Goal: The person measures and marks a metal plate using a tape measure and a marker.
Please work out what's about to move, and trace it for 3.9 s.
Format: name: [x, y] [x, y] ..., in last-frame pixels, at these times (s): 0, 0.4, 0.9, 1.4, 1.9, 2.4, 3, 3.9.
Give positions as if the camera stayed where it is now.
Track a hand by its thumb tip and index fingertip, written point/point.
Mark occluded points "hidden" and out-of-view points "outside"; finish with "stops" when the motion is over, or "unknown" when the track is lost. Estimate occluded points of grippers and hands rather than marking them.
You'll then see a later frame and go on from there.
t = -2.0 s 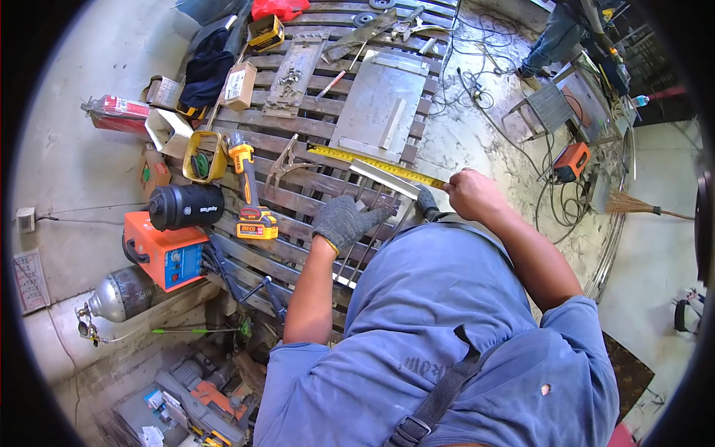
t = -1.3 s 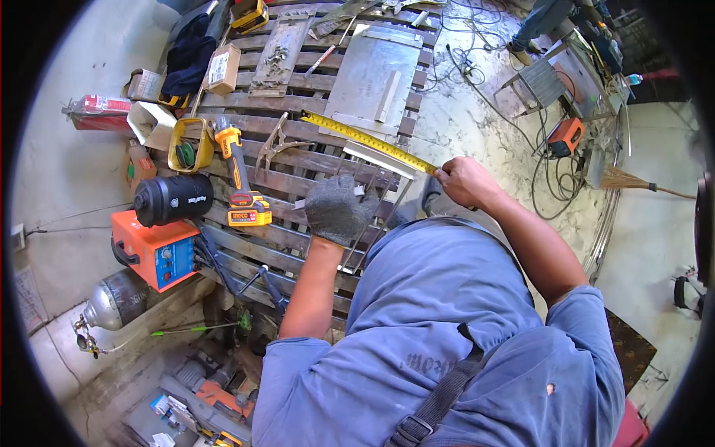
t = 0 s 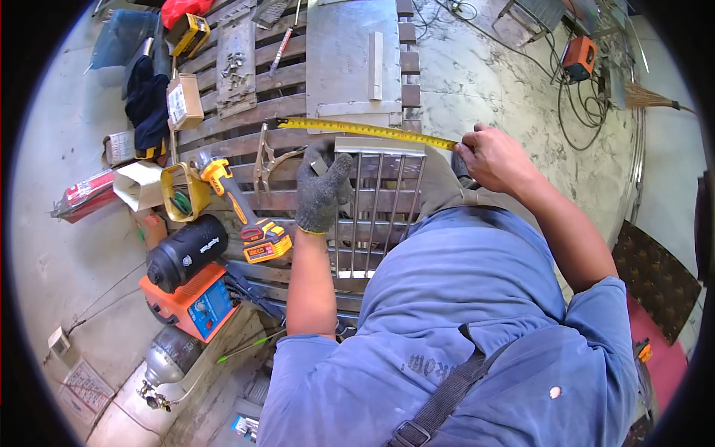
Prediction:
yellow tape measure: [374, 132] [371, 135] [373, 133] [370, 136] [366, 143] [364, 143] [365, 137] [369, 137]
left hand: [347, 158]/[339, 139] [351, 156]/[351, 137] [341, 153]/[344, 138] [338, 161]/[341, 147] [343, 164]/[343, 152] stops

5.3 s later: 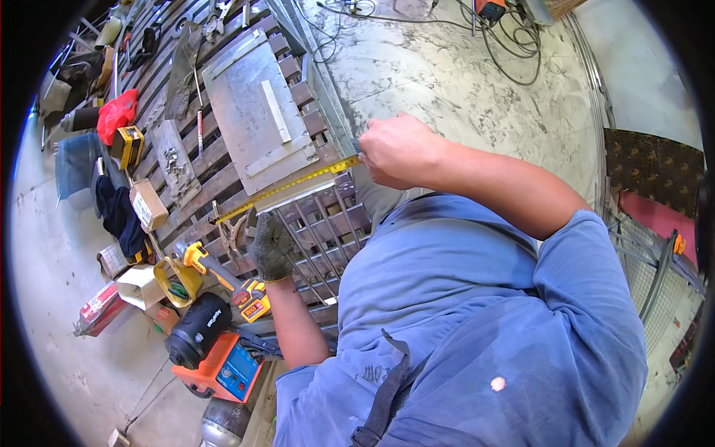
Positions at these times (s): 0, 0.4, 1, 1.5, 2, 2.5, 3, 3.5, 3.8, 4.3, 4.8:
yellow tape measure: [299, 181] [298, 182] [297, 182] [296, 183] [289, 136] [528, 145] [522, 101] [347, 4] [244, 38] [181, 144] [158, 168]
short metal angle bar: hidden hidden hidden hidden [260, 225] [288, 237] [291, 164] [274, 56] [230, 75] [133, 253] [85, 244]
left hand: [264, 216]/[260, 209] [266, 217]/[261, 205] [267, 219]/[260, 206] [265, 217]/[261, 206] [272, 210]/[271, 209] [290, 231]/[282, 232] [274, 156]/[272, 141] [293, 35]/[300, 48] [247, 52]/[255, 67] [123, 294]/[126, 266] [69, 287]/[95, 271]
right hand: [370, 160]/[387, 159] [369, 160]/[387, 160] [367, 158]/[385, 158] [369, 160]/[387, 160] [373, 126]/[378, 128] [491, 126]/[506, 121] [499, 92]/[499, 95] [348, 2]/[283, 9] [253, 40]/[216, 63] [193, 44]/[202, 43] [146, 66]/[150, 64]

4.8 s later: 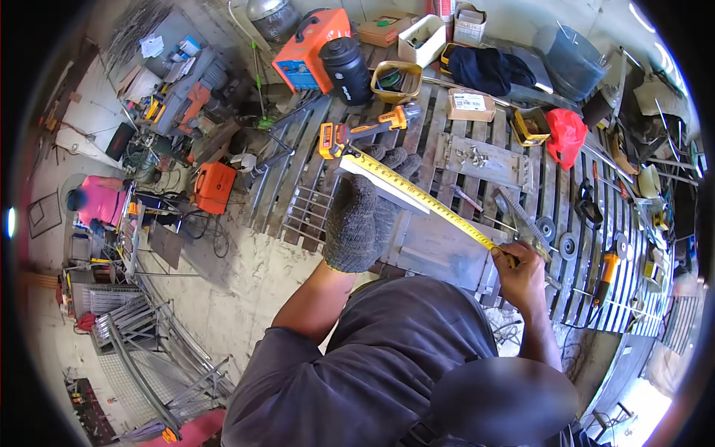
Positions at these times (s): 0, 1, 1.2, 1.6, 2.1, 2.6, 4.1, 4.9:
yellow tape measure: [430, 203] [404, 196] [406, 193] [415, 187] [414, 184] [462, 169] [481, 233] [461, 198]
short metal angle bar: [385, 187] [359, 180] [354, 171] [362, 162] [364, 158] [387, 167] [433, 280] [394, 198]
left hand: [359, 177]/[387, 145] [317, 167]/[334, 127] [310, 162]/[324, 117] [314, 154]/[328, 108] [321, 147]/[336, 102] [363, 151]/[392, 128] [423, 281]/[427, 269] [390, 173]/[408, 180]
right hand: [497, 253]/[502, 252] [512, 265]/[516, 267] [513, 266]/[518, 268] [520, 265]/[524, 264] [517, 263]/[524, 265] [521, 265]/[524, 272] [516, 307]/[516, 310] [506, 278]/[508, 282]

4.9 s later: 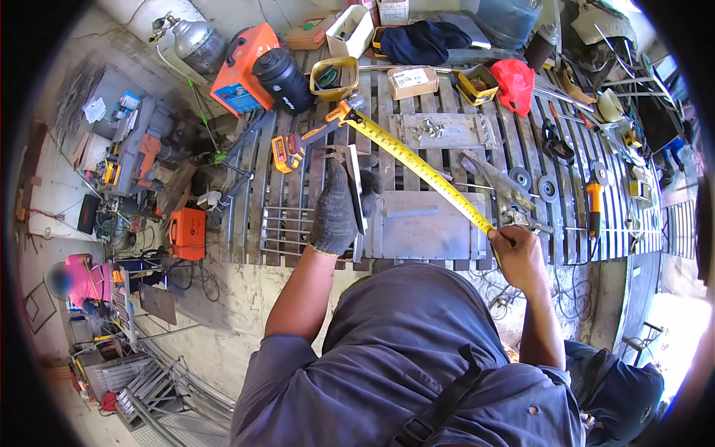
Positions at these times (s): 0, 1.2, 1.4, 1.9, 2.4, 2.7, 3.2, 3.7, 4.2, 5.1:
yellow tape measure: [425, 170] [430, 146] [433, 140] [454, 128] [448, 139] [451, 134] [458, 125] [475, 133] [467, 145] [457, 155]
short metal angle bar: [356, 188] [367, 137] [387, 163] [372, 149] [376, 143] [382, 168] [390, 145] [384, 156] [397, 146] [409, 125]
left hand: [346, 164]/[365, 167] [376, 141]/[366, 116] [387, 165]/[386, 135] [358, 174]/[366, 164] [363, 175]/[375, 151] [388, 186]/[403, 171] [388, 164]/[409, 159] [397, 156]/[386, 141] [394, 135]/[390, 120] [409, 121]/[401, 112]
right hand: [494, 235]/[497, 239] [501, 212]/[504, 217] [506, 210]/[509, 214] [515, 205]/[517, 211] [516, 209]/[519, 217] [519, 208]/[517, 213] [528, 203]/[525, 208] [532, 215]/[529, 222] [526, 221]/[523, 226] [534, 223]/[536, 226]

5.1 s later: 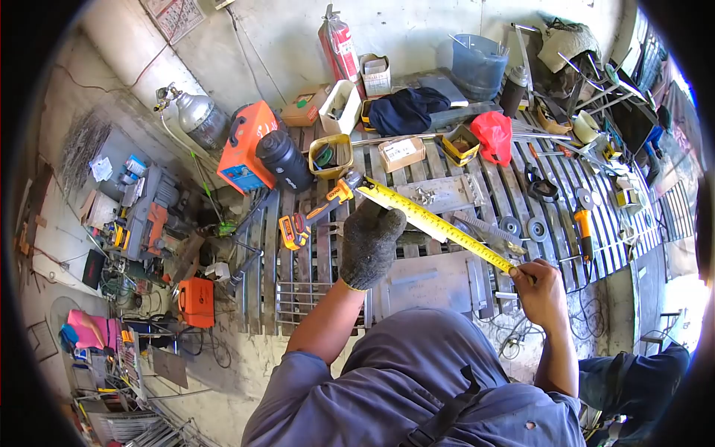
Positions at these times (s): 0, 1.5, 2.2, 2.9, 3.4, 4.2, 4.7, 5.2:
yellow tape measure: [445, 228] [440, 228] [442, 229] [438, 232] [439, 232] [475, 265] [492, 267] [493, 268]
short metal angle bar: [402, 215] [400, 217] [404, 219] [399, 221] [405, 225] [424, 298] stops
short metal angle bar: [414, 278] [414, 278] [414, 278] [414, 278] [414, 278] [414, 278] [423, 276] [415, 258]
left hand: [402, 213]/[395, 204] [378, 204]/[386, 190] [359, 200]/[381, 194] [347, 200]/[364, 193] [350, 203]/[374, 195] [404, 289]/[400, 281] [417, 281]/[414, 274] [409, 263]/[411, 251]
right hand: [516, 273]/[519, 274] [528, 268]/[531, 267] [524, 267]/[529, 269] [526, 267]/[530, 270] [524, 267]/[527, 269] [515, 309]/[515, 314] [522, 322]/[522, 327] [522, 320]/[521, 326]

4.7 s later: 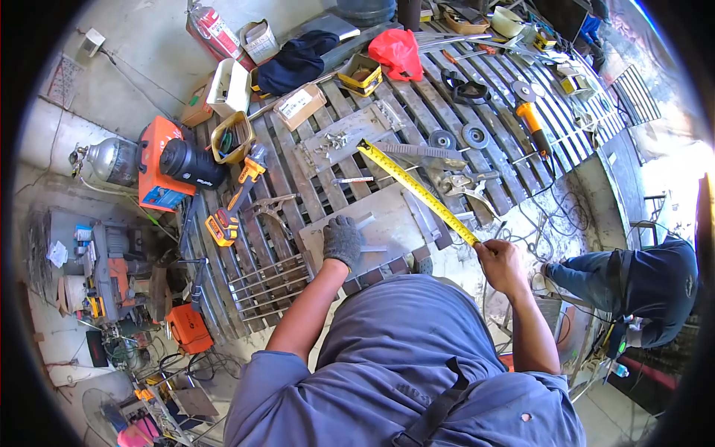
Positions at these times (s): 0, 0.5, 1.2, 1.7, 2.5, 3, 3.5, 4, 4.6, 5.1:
yellow tape measure: [422, 193] [422, 194] [399, 191] [389, 185] [409, 165] [368, 177] [395, 170] [409, 160] [391, 169] [382, 164]
short metal angle bar: [357, 225] [345, 208] [349, 212] [334, 207] [264, 204] [272, 203] [294, 222] [303, 234] [283, 227] [261, 266]
left hand: [353, 232]/[347, 226] [338, 216]/[336, 202] [340, 213]/[328, 207] [335, 215]/[325, 202] [249, 209]/[253, 195] [243, 224]/[256, 210] [313, 242]/[315, 235] [314, 265]/[336, 242] [280, 233]/[279, 216] [274, 272]/[261, 248]
right hand: [479, 247]/[483, 252] [479, 245]/[481, 251] [462, 237]/[467, 240] [454, 235]/[459, 239] [444, 238]/[447, 248] [407, 246]/[415, 253] [432, 236]/[438, 243] [444, 230]/[449, 239] [436, 237]/[443, 245] [425, 236]/[433, 244]

